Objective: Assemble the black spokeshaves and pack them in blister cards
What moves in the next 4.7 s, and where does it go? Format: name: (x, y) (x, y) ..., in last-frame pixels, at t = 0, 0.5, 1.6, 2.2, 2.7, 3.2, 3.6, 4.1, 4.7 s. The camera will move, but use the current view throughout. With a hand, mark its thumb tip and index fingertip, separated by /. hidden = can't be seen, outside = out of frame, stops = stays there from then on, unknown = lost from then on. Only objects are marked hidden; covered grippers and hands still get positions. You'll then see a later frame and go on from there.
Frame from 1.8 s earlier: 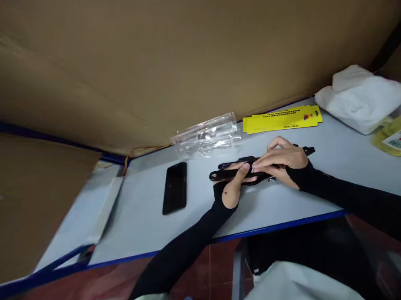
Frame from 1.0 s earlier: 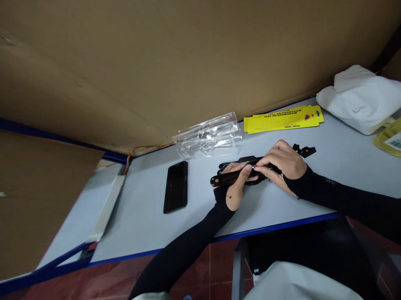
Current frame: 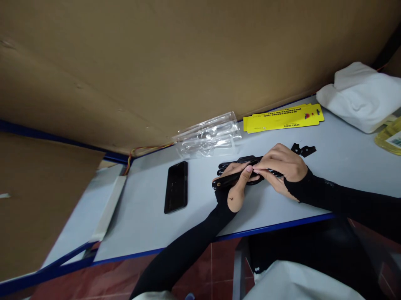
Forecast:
left hand: (251, 165)/(252, 162) (250, 165)/(252, 163) (250, 166)/(253, 164) (247, 161)/(249, 163) stops
right hand: (259, 167)/(254, 170) (257, 166)/(260, 172) (259, 172)/(254, 167) (262, 178)/(253, 168) (268, 175)/(248, 164) (264, 179)/(254, 174) (267, 175)/(254, 167) (265, 175)/(261, 175) (267, 174)/(250, 165)

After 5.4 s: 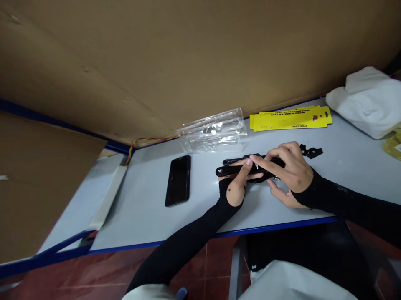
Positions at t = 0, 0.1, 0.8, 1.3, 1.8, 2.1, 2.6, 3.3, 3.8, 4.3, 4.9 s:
left hand: (253, 160)/(253, 160) (252, 159)/(251, 160) (253, 158)/(252, 160) (252, 158)/(251, 160) (253, 159)/(252, 159) (252, 158)/(252, 160) (253, 158)/(252, 160) (253, 159)/(254, 161) (252, 161)/(255, 160) (257, 164)/(258, 163) (262, 167)/(264, 165)
right hand: (272, 178)/(254, 161) (273, 177)/(268, 176) (271, 176)/(264, 172) (270, 178)/(273, 180) (269, 176)/(259, 163) (270, 177)/(261, 168) (268, 176)/(258, 160) (269, 174)/(259, 167) (271, 170)/(257, 167) (269, 168)/(261, 160) (261, 168)/(273, 171)

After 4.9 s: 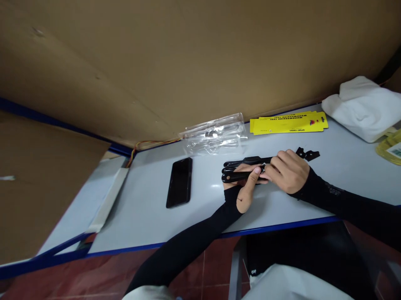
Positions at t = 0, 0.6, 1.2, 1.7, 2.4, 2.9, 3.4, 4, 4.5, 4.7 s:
black spokeshave: (263, 172) (261, 172) (272, 134) (263, 144) (256, 181) (260, 182) (261, 182) (261, 180) stops
clear plastic blister shell: (215, 137) (215, 137) (215, 137) (213, 139) (244, 199) (253, 198) (256, 199) stops
left hand: (261, 168)/(263, 167) (256, 165)/(258, 164) (214, 146)/(208, 133) (205, 144)/(203, 141) (245, 182)/(253, 174) (256, 189)/(256, 181) (255, 190)/(255, 180) (255, 197)/(255, 183) (258, 189)/(256, 181) (259, 186)/(257, 181)
right hand: (260, 169)/(272, 172) (260, 169)/(271, 174) (285, 137)/(282, 152) (277, 147)/(279, 153) (268, 176)/(266, 171) (269, 177)/(271, 168) (273, 175)/(271, 169) (269, 178)/(275, 168) (271, 179)/(277, 168) (270, 179)/(278, 171)

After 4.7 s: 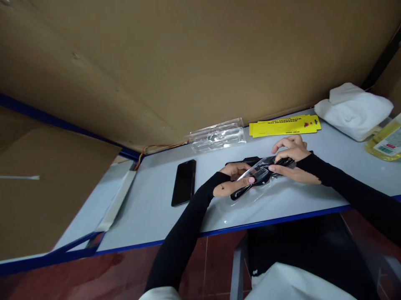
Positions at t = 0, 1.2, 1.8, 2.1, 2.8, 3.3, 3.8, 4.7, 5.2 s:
black spokeshave: (260, 175) (255, 182) (260, 179) (264, 174) (262, 170) (264, 174) (265, 173) (262, 173) (262, 173)
clear plastic blister shell: (254, 186) (252, 187) (254, 195) (259, 184) stops
left hand: (256, 180)/(256, 178) (253, 172)/(248, 178) (256, 202)/(256, 191) (259, 189)/(267, 177) (257, 180)/(265, 172) (259, 177)/(262, 173) (259, 184)/(262, 175) (256, 181)/(259, 171) (257, 180)/(259, 172)
right hand: (267, 174)/(275, 168) (238, 187)/(253, 189) (246, 188)/(237, 173) (269, 163)/(268, 152) (271, 158)/(269, 152) (271, 164)/(274, 161) (273, 164)/(277, 162) (270, 162)/(266, 146) (273, 161)/(270, 158)

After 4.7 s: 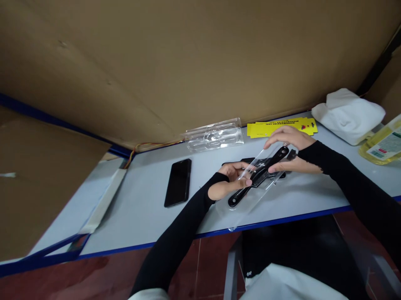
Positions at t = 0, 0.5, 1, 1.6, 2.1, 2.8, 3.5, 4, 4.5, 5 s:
black spokeshave: (259, 175) (259, 174) (259, 175) (261, 174) (262, 140) (244, 159) (240, 164) (247, 186) (248, 187) (249, 181)
clear plastic blister shell: (253, 183) (253, 183) (253, 183) (253, 185) (232, 157) (239, 161) (237, 165) (247, 200) (245, 202) (247, 196)
yellow backing card: (282, 127) (282, 127) (282, 127) (282, 127) (282, 127) (282, 127) (282, 127) (277, 128) (283, 124) (276, 105)
left hand: (253, 183)/(256, 173) (254, 182)/(257, 174) (249, 190)/(257, 173) (251, 183)/(257, 177) (239, 166)/(230, 155) (241, 156)/(236, 144) (238, 155)/(237, 152) (253, 174)/(262, 166) (255, 175)/(266, 166) (255, 178)/(265, 167)
right hand: (268, 164)/(264, 147) (270, 163)/(268, 159) (270, 165)/(270, 161) (270, 163)/(273, 163) (280, 139)/(291, 136) (256, 157)/(261, 157) (278, 138)/(280, 134) (282, 133)/(285, 127) (285, 123)/(282, 127) (296, 122)/(293, 119)

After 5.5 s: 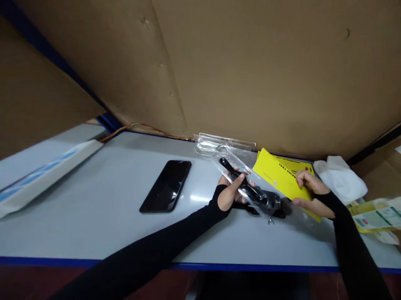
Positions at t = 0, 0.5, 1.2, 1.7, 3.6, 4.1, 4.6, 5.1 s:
black spokeshave: (244, 185) (219, 157) (228, 165) (239, 176) hidden hidden hidden hidden
clear plastic blister shell: (243, 183) (219, 157) (228, 165) (234, 171) hidden hidden hidden hidden
yellow backing card: (286, 183) (292, 207) (296, 211) (274, 210) hidden hidden (156, 159) (156, 159)
left hand: (246, 175)/(239, 165) (229, 153)/(216, 146) (237, 162)/(225, 154) (251, 175)/(239, 164) unknown
right hand: (289, 198)/(302, 187) (291, 208)/(284, 181) (297, 213)/(286, 184) (270, 199)/(280, 167) (281, 180)/(285, 183) (283, 176)/(289, 166) (279, 177)/(282, 169) (268, 205)/(265, 199)

